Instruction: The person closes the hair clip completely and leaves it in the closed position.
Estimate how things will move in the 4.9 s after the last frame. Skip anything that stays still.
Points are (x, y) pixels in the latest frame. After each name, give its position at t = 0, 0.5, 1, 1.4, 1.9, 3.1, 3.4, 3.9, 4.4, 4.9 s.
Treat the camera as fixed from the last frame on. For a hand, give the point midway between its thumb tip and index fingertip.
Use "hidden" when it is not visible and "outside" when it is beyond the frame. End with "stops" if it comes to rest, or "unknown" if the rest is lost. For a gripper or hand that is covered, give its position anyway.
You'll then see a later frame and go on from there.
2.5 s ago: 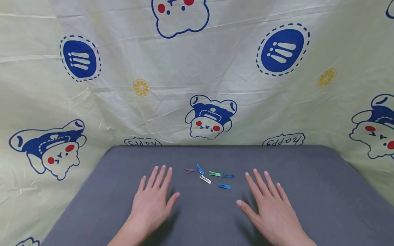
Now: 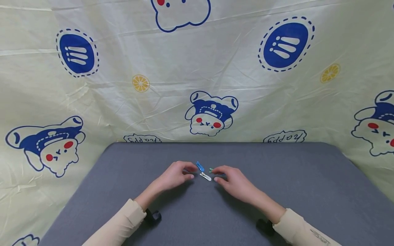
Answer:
white hair clip: (206, 176) (206, 176) (205, 176) (204, 178) (203, 180) (204, 173) (205, 172) (208, 172) (211, 175) (214, 180)
left hand: (203, 172) (203, 172) (203, 173) (203, 173) (202, 173) (202, 172) (202, 171) (203, 172) (207, 175) (209, 181)
right hand: (219, 175) (216, 175) (214, 176) (213, 178) (213, 179) (214, 174) (215, 173) (218, 172) (221, 176) (225, 181)

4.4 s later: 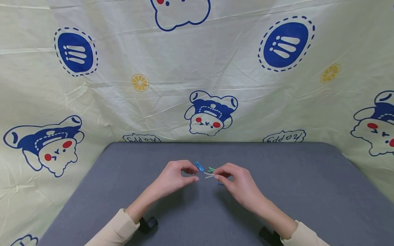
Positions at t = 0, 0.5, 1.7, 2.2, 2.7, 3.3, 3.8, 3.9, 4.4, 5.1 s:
white hair clip: (211, 175) (214, 180) (217, 198) (217, 199) (215, 203) (214, 204) (213, 205) (213, 205) (214, 205) (214, 200)
left hand: (206, 175) (208, 181) (212, 200) (215, 199) (219, 203) stops
right hand: (221, 175) (225, 181) (230, 198) (229, 197) (226, 201) (224, 201) (224, 202) (223, 202) (224, 202) (224, 199)

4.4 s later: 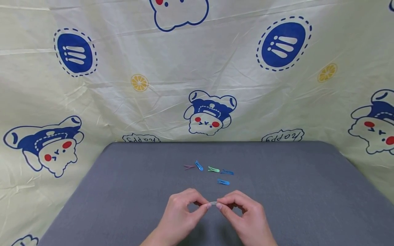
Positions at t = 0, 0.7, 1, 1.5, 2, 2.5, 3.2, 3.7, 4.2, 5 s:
white hair clip: (214, 203) (213, 199) (213, 198) (213, 200) (211, 200) (206, 198) (198, 191) (195, 191) stops
left hand: (218, 203) (217, 201) (217, 200) (214, 201) (212, 200) (207, 197) (200, 191) (197, 191) stops
right hand: (224, 201) (224, 197) (224, 197) (222, 200) (220, 200) (215, 199) (208, 192) stops

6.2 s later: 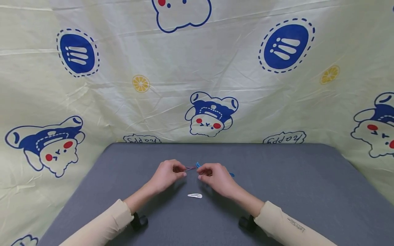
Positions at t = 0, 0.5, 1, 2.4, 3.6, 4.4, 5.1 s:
pink hair clip: (191, 168) (191, 168) (191, 168) (190, 170) (189, 164) (196, 164) (200, 170)
left hand: (193, 171) (191, 166) (190, 166) (189, 167) (188, 164) (190, 162) (197, 169)
right hand: (205, 174) (201, 168) (200, 166) (198, 168) (199, 164) (205, 164) (210, 170)

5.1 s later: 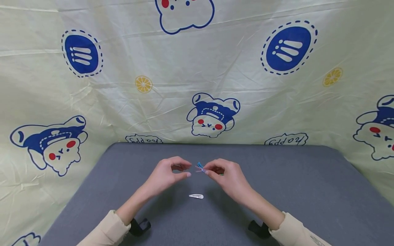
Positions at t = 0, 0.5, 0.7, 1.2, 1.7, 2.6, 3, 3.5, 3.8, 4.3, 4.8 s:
pink hair clip: (201, 170) (208, 176) (209, 180) (212, 191) (215, 197) (214, 201) (212, 202) (211, 205) stops
left hand: (198, 169) (200, 176) (201, 178) (207, 188) (211, 196) (216, 201) (216, 202) (215, 205) stops
right hand: (211, 171) (217, 177) (220, 181) (223, 191) (227, 196) (226, 200) (224, 202) (221, 202) (221, 204) stops

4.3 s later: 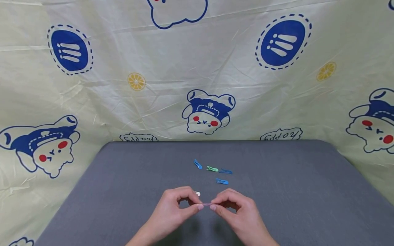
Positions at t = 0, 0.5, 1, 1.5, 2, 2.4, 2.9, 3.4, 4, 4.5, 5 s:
pink hair clip: (207, 204) (208, 203) (207, 200) (209, 198) (212, 194) (212, 190) (213, 188) (213, 191) (213, 193) stops
left hand: (211, 205) (211, 205) (211, 202) (213, 200) (216, 195) (215, 190) (215, 189) (215, 191) (214, 193) stops
right hand: (218, 202) (218, 203) (218, 198) (220, 195) (223, 193) (222, 190) (223, 190) (223, 191) stops

